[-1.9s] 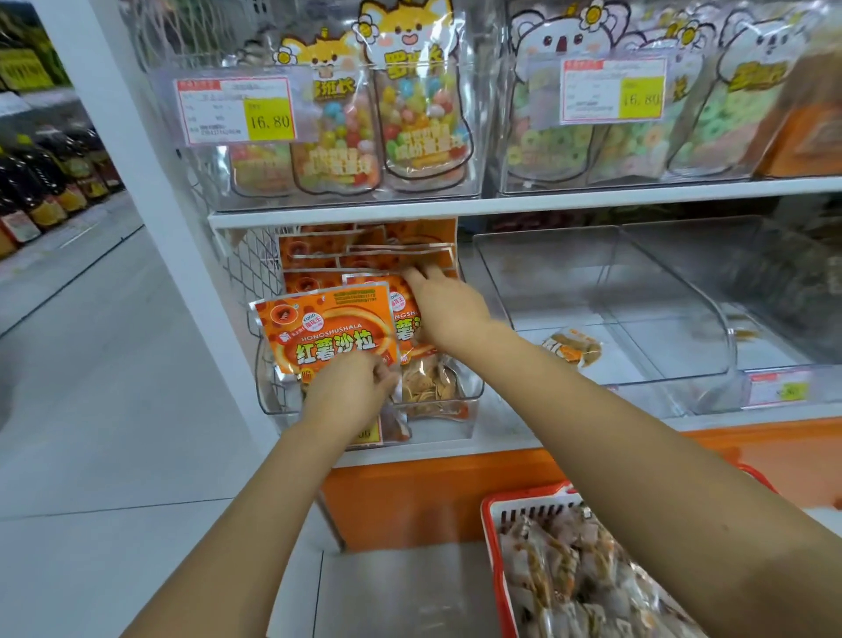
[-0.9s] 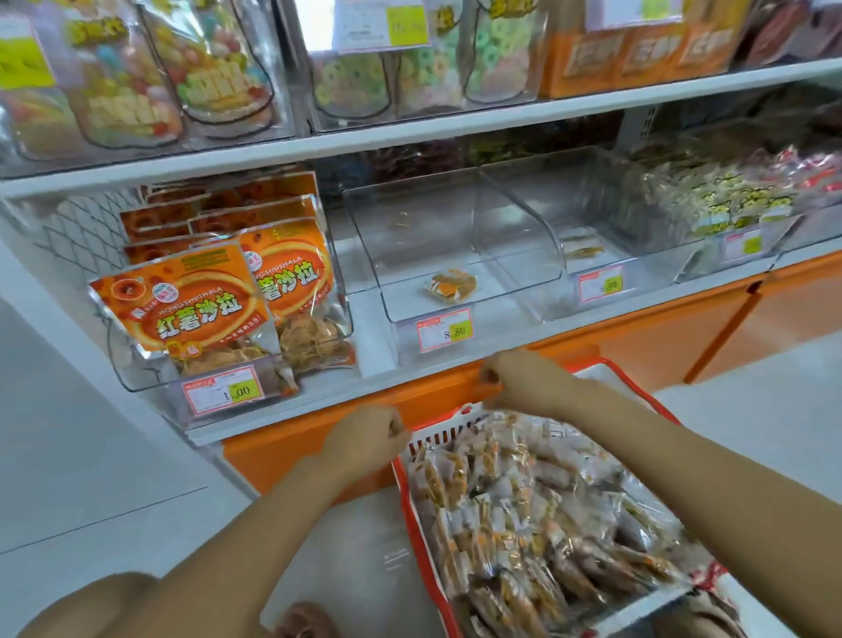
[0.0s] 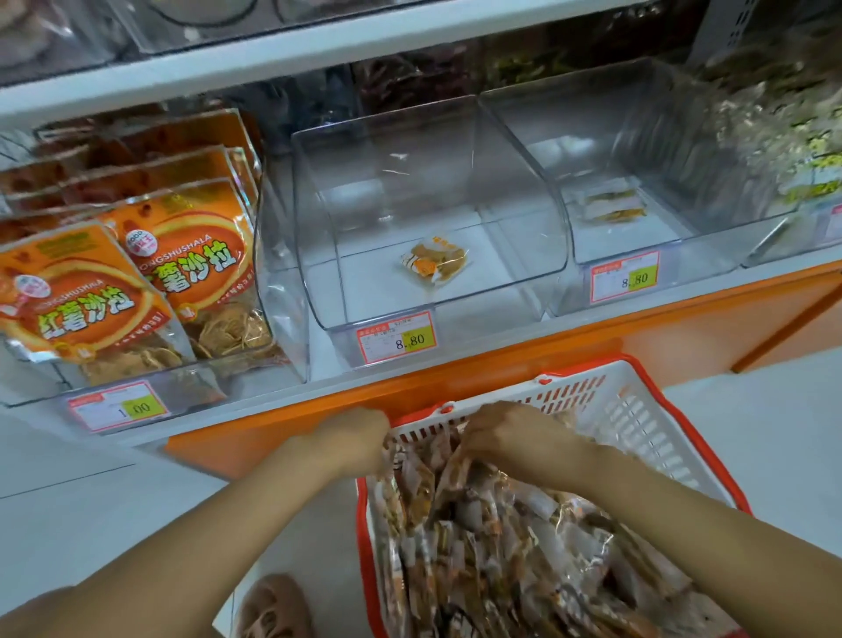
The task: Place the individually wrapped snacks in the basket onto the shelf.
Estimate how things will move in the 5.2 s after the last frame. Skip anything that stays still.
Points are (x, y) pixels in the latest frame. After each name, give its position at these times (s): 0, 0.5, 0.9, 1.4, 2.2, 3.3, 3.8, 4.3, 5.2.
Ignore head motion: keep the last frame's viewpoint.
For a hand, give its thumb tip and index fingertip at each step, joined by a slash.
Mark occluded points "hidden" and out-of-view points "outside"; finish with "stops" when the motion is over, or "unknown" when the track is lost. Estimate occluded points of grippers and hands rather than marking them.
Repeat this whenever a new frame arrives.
small clear snack packet with orange print: (434, 260) (434, 260) (434, 260) (434, 260) (434, 260) (406, 247) (391, 254) (391, 254) (404, 255)
small clear snack packet with orange print: (441, 463) (539, 421) (500, 452) (372, 211) (331, 240) (309, 235) (303, 239) (298, 204) (290, 206)
left hand: (387, 465)/(384, 444) (503, 340)/(465, 388) (501, 328)/(418, 379) (288, 239)/(279, 242) (287, 245)/(255, 213) (280, 247)/(257, 277) (279, 253)/(254, 277) (275, 259)/(257, 277) (272, 261)/(258, 276)
right hand: (478, 468)/(470, 467) (511, 321)/(535, 362) (471, 390)/(445, 354) (390, 211)/(402, 208) (357, 219)/(366, 227) (399, 282)/(426, 243) (354, 250)/(359, 244) (341, 213)/(357, 212) (411, 267)/(435, 244)

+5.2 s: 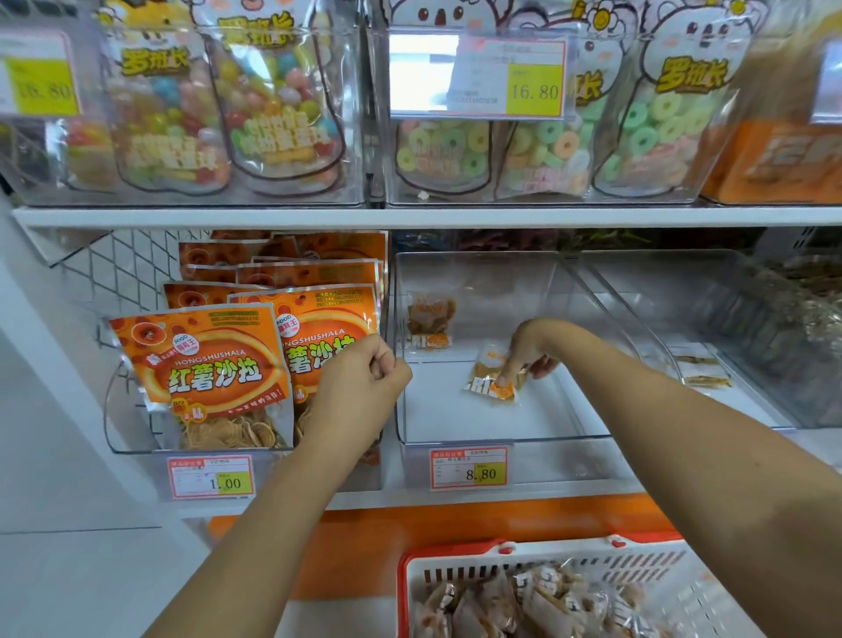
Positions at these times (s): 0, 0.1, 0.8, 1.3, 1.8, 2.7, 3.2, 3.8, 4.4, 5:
small clear snack packet with orange print: (495, 376) (474, 363) (431, 326) (450, 354) (450, 354) (450, 354) hidden hidden hidden hidden
small clear snack packet with orange print: hidden hidden hidden hidden outside (524, 497) (454, 319) (430, 330) (440, 343) (440, 343)
left hand: (396, 364)/(388, 378) (397, 364)/(388, 378) (400, 361)/(392, 376) (467, 469)/(447, 513) outside (530, 501)/(490, 474) (411, 376)/(391, 401) (403, 379)/(385, 398) (445, 450)/(418, 496) outside
right hand: (495, 388)/(516, 369) (480, 368)/(497, 347) (433, 311)/(469, 286) (496, 504)/(548, 509) outside (538, 528)/(529, 462) (457, 336)/(467, 321) (429, 342)/(470, 322) (461, 408)/(490, 419) outside/(538, 629)

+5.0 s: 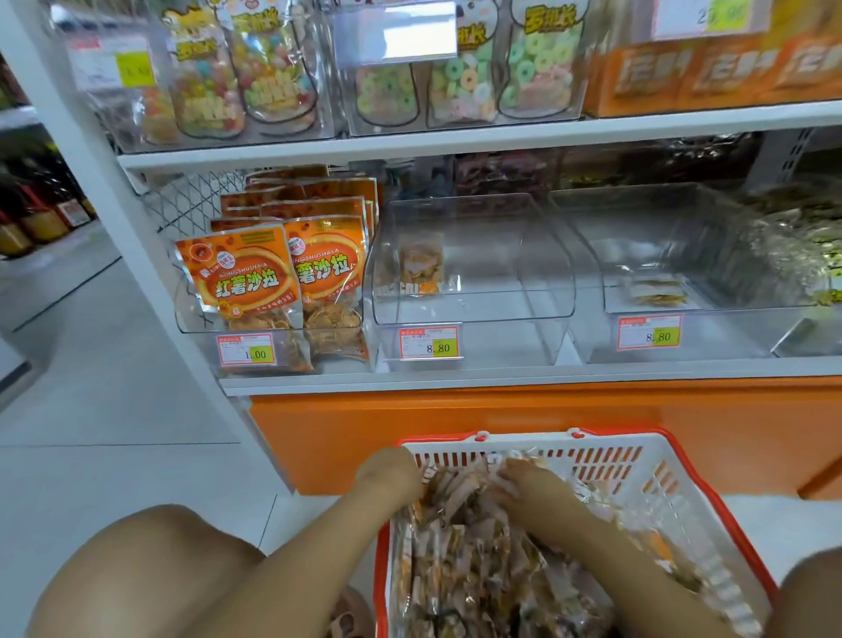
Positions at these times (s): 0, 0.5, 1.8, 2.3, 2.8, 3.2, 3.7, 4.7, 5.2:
small clear snack packet with orange print: (458, 487) (463, 381) (417, 276) (417, 279) (417, 279) (417, 279) (417, 279) (417, 279) hidden
small clear snack packet with orange print: hidden hidden hidden hidden hidden hidden (442, 471) (463, 255) (423, 286)
left hand: (406, 483)/(398, 486) (434, 370)/(436, 389) (379, 293)/(350, 301) (380, 297)/(355, 306) (428, 373)/(408, 375) (433, 483)/(420, 476) (406, 443)/(417, 457) (384, 274)/(387, 274) (364, 270)/(367, 279)
right hand: (494, 485)/(496, 484) (491, 377)/(473, 405) (430, 273)/(430, 280) (438, 261)/(441, 263) (488, 392)/(496, 410) (517, 483)/(509, 474) (510, 461)/(516, 444) (471, 265)/(473, 260) (428, 291)/(442, 282)

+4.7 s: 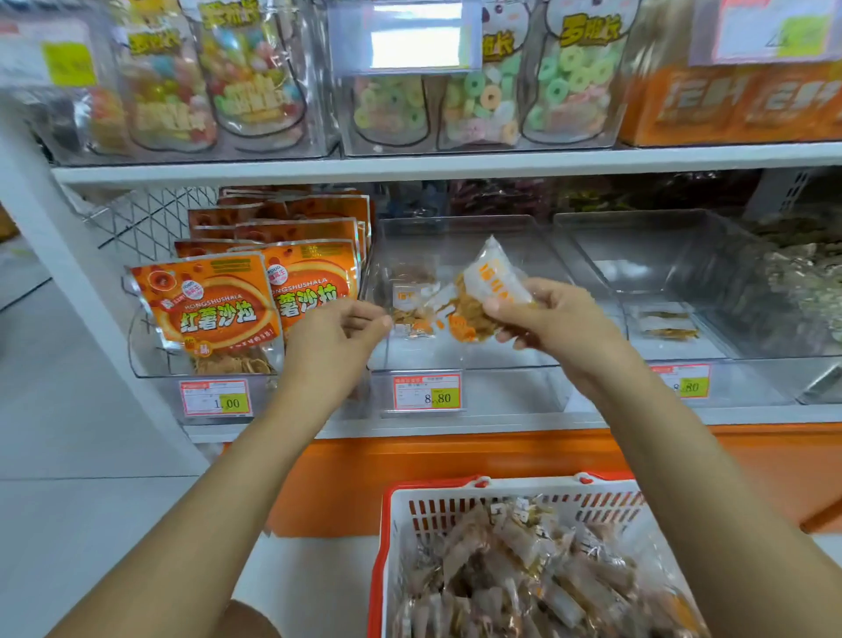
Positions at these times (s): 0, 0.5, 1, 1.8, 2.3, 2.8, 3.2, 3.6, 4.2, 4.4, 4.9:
small clear snack packet with orange print: (476, 296) (421, 315) (413, 314) (416, 315) (416, 315) (416, 315) (416, 315) (416, 315) (416, 315) (416, 315) hidden
small clear snack packet with orange print: hidden hidden hidden hidden hidden (508, 536) (530, 442) (570, 416) (474, 283) (436, 297) (413, 327)
left hand: (384, 315)/(386, 316) (359, 307)/(360, 315) (358, 305)/(359, 312) (436, 372)/(427, 379) (496, 547)/(487, 565) (469, 508)/(481, 537) (492, 424)/(510, 421) (519, 428)/(519, 425) (405, 320)/(402, 320) (364, 317)/(352, 304) (363, 316)/(354, 300)
right hand: (486, 309)/(487, 302) (426, 323)/(441, 310) (405, 318)/(442, 298) (496, 414)/(526, 449) (550, 554)/(521, 514) (537, 538)/(538, 510) (559, 484)/(529, 476) (626, 419)/(611, 456) (488, 286)/(488, 293) (444, 297)/(456, 294) (410, 326)/(447, 289)

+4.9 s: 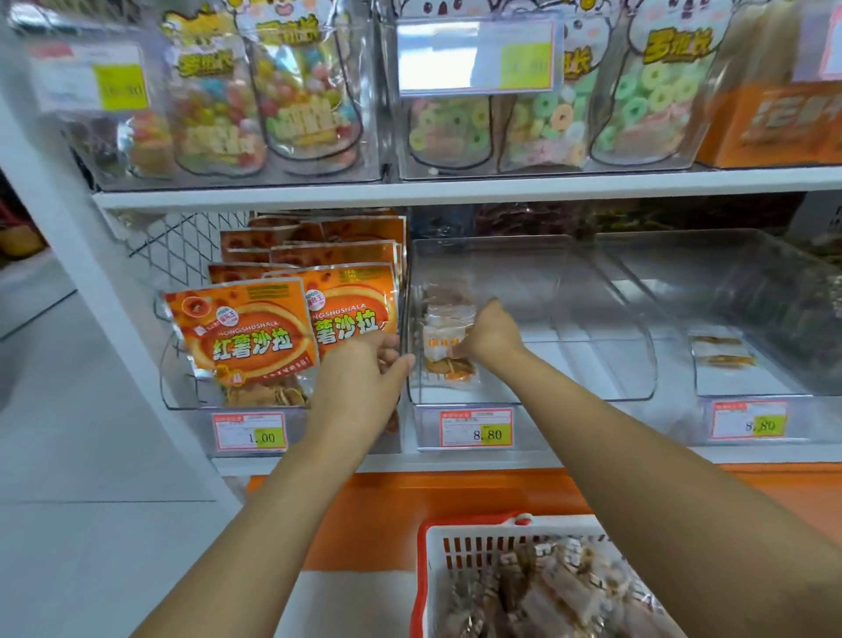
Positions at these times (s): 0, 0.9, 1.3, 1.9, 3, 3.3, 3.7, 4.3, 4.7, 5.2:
small clear snack packet with orange print: hidden hidden hidden (604, 522) (455, 346) (452, 356) (453, 368) stops
small clear snack packet with orange print: hidden hidden hidden hidden hidden hidden hidden hidden (594, 593) (598, 570)
left hand: (407, 345)/(395, 328) (510, 543)/(485, 559) outside (602, 568)/(580, 535) (408, 366)/(395, 370) (442, 394)/(401, 384) (440, 397)/(407, 394) (541, 499)/(514, 516) outside (510, 594)/(513, 589)
right hand: (447, 351)/(483, 312) (610, 605)/(546, 546) (592, 622)/(540, 603) (641, 535)/(624, 521) (464, 355)/(491, 349) (459, 380)/(485, 363) (454, 381)/(475, 382) (580, 545)/(584, 533) (625, 602)/(588, 584) (616, 574)/(606, 553)

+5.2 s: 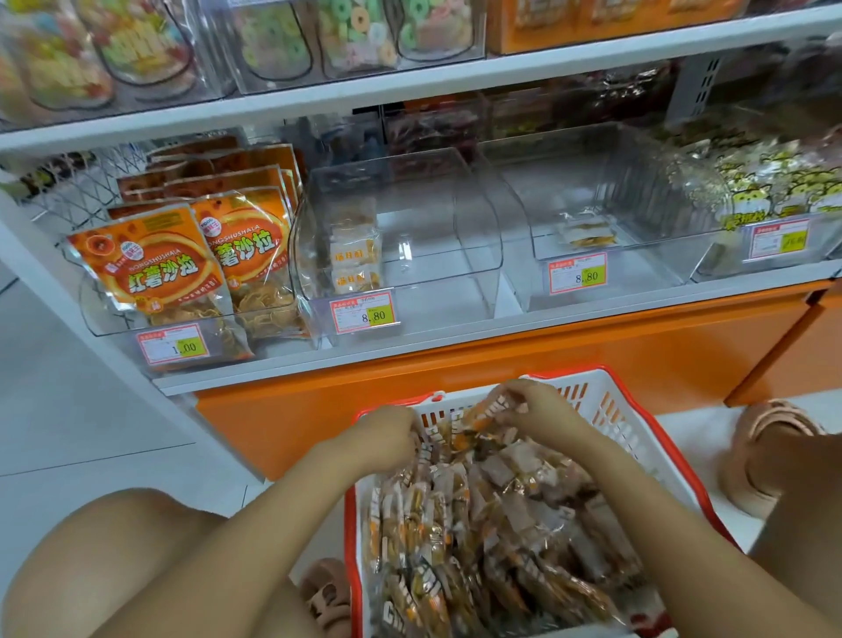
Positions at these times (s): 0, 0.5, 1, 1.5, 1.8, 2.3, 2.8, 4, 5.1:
small clear snack packet with orange print: (484, 414) (470, 380) (393, 216) (349, 285) (352, 286) (359, 283) stops
small clear snack packet with orange print: hidden hidden (456, 426) (456, 426) (456, 426) (456, 426) (458, 427) (417, 234) (425, 245)
left hand: (410, 437)/(418, 437) (438, 327)/(430, 362) (297, 257)/(294, 253) (298, 267)/(292, 245) (300, 267)/(292, 241) (393, 334)/(380, 355) (359, 447)/(359, 447) (387, 235)/(396, 247) (358, 298)/(364, 264)
right hand: (497, 414)/(490, 401) (468, 353)/(470, 334) (396, 234)/(409, 226) (356, 298)/(371, 278) (364, 296)/(371, 266) (414, 314)/(420, 317) (480, 414)/(461, 403) (433, 250)/(425, 238) (431, 258)/(435, 250)

